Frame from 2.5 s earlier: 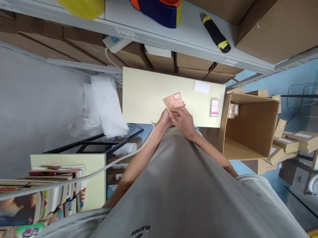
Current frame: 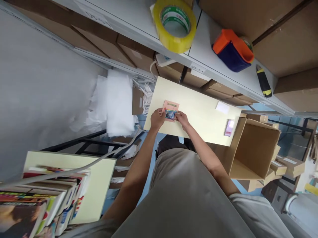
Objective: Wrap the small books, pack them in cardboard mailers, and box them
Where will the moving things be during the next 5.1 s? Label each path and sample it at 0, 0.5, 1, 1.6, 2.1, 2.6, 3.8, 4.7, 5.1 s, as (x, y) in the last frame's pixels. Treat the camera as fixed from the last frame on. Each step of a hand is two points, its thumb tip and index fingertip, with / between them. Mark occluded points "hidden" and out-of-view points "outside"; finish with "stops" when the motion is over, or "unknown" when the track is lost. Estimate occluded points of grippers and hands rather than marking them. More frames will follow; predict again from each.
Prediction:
small pink book: (170, 111) (167, 97) stops
white foam wrapping sheet: (120, 104) (120, 104) (120, 104) (120, 104) (119, 101) (115, 101) (95, 101) (163, 114) (190, 119)
left hand: (165, 112)/(164, 110) (161, 113)/(162, 110) (136, 128)/(137, 125) (112, 116)/(109, 113) (110, 116)/(108, 113) (102, 117)/(104, 114) (96, 122)/(100, 121) (163, 127)/(168, 117) (186, 129)/(192, 123)
right hand: (174, 113)/(174, 112) (173, 117)/(173, 116) (157, 126)/(158, 125) (115, 129)/(122, 131) (112, 130)/(121, 133) (103, 132)/(113, 135) (89, 101)/(94, 103) (167, 124)/(166, 129) (201, 126)/(198, 127)

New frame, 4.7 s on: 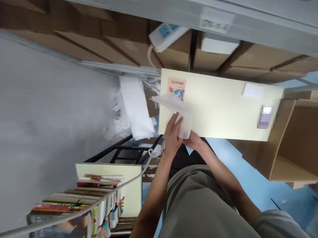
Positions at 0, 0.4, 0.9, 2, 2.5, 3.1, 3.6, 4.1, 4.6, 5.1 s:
small pink book: (176, 89) (176, 89) (176, 89) (176, 89) (176, 89) (176, 90) (192, 98) (230, 110) stops
white foam wrapping sheet: (177, 112) (210, 113) (207, 107) (214, 114) (214, 110) (219, 108) (219, 108) (219, 108) (220, 104) (224, 105)
left hand: (179, 129)/(182, 116) (207, 125)/(213, 116) (199, 118)/(200, 116) unknown
right hand: (184, 125)/(184, 129) (226, 120)/(222, 121) (215, 118)/(215, 114) (241, 119)/(240, 123) (239, 117)/(240, 124) (190, 109)/(188, 102) (196, 106)/(196, 100) (235, 111)/(231, 110) (236, 112)/(236, 111) (238, 112)/(236, 112)

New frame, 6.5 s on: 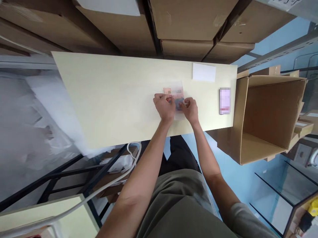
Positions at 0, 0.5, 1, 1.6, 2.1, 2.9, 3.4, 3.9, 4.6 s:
small pink book: (174, 99) (165, 98) (156, 102) (159, 104) (158, 104) (133, 109) (89, 89) (73, 86) (76, 85)
white foam wrapping sheet: (164, 96) (156, 96) (152, 103) (154, 104) (155, 104) (130, 108) (84, 88) (70, 86) (76, 85)
left hand: (171, 97)/(172, 98) (164, 96)/(165, 93) (146, 102)/(150, 105) (148, 109)/(149, 107) (148, 110)/(148, 105) (124, 116)/(125, 112) (78, 96)/(70, 88) (47, 97)/(29, 84) outside
right hand: (180, 103)/(184, 102) (166, 106)/(166, 103) (168, 109)/(167, 104) (169, 107)/(170, 105) (164, 107)/(166, 107) (132, 111)/(138, 112) (80, 86)/(88, 88) (79, 84)/(96, 75) unknown

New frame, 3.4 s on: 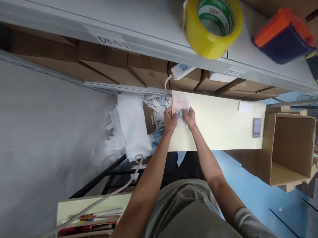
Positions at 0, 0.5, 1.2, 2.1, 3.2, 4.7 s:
cardboard mailer box with white labels: hidden hidden hidden outside outside (232, 125)
left hand: (176, 113)/(173, 108) (171, 113)/(165, 106) outside outside outside (215, 136)/(216, 133)
right hand: (182, 108)/(183, 109) (189, 108)/(194, 104) outside/(144, 215) outside outside/(203, 214) (250, 129)/(241, 133)

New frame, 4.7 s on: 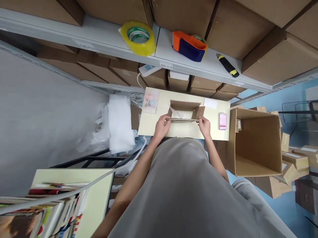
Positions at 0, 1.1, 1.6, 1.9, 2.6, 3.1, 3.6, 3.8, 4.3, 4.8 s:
cardboard mailer box with white labels: (184, 112) (184, 114) (183, 117) (184, 118) (184, 117) (187, 115) (187, 110) (186, 114) (185, 112) (182, 119)
left hand: (169, 121)/(171, 119) (171, 119)/(169, 118) (172, 121)/(168, 104) (171, 120)/(173, 113) (172, 112)/(174, 112) (176, 112)/(177, 111) (175, 107)/(178, 106) (175, 110)/(177, 111) (176, 107)/(172, 106) (173, 93)/(170, 91)
right hand: (198, 115)/(196, 120) (196, 116)/(195, 115) (197, 120)/(198, 108) (196, 120)/(196, 118) (197, 115)/(193, 112) (200, 113)/(196, 112) (201, 108)/(195, 110) (200, 112)/(195, 112) (196, 108)/(197, 105) (196, 97)/(202, 90)

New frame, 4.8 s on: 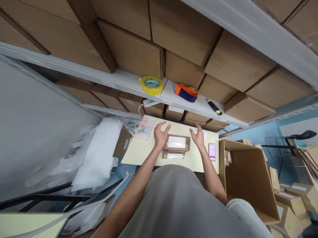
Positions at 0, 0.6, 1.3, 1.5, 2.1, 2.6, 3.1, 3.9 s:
orange and blue tape dispenser: (187, 93) (184, 91) (183, 138) (185, 141) (186, 143) (177, 140) (173, 141) (184, 145)
left hand: (170, 123)/(167, 122) (178, 114)/(179, 115) (178, 150)/(177, 146) (178, 152)/(179, 148) (179, 152)/(179, 150) (171, 149)/(170, 149) (165, 150)/(165, 149) (174, 143)/(174, 139)
right hand: (190, 127)/(194, 122) (185, 98)/(189, 94) (181, 148)/(181, 141) (180, 150)/(177, 143) (182, 150)/(180, 143) (172, 148)/(173, 141) (166, 149)/(169, 143) (180, 152)/(181, 147)

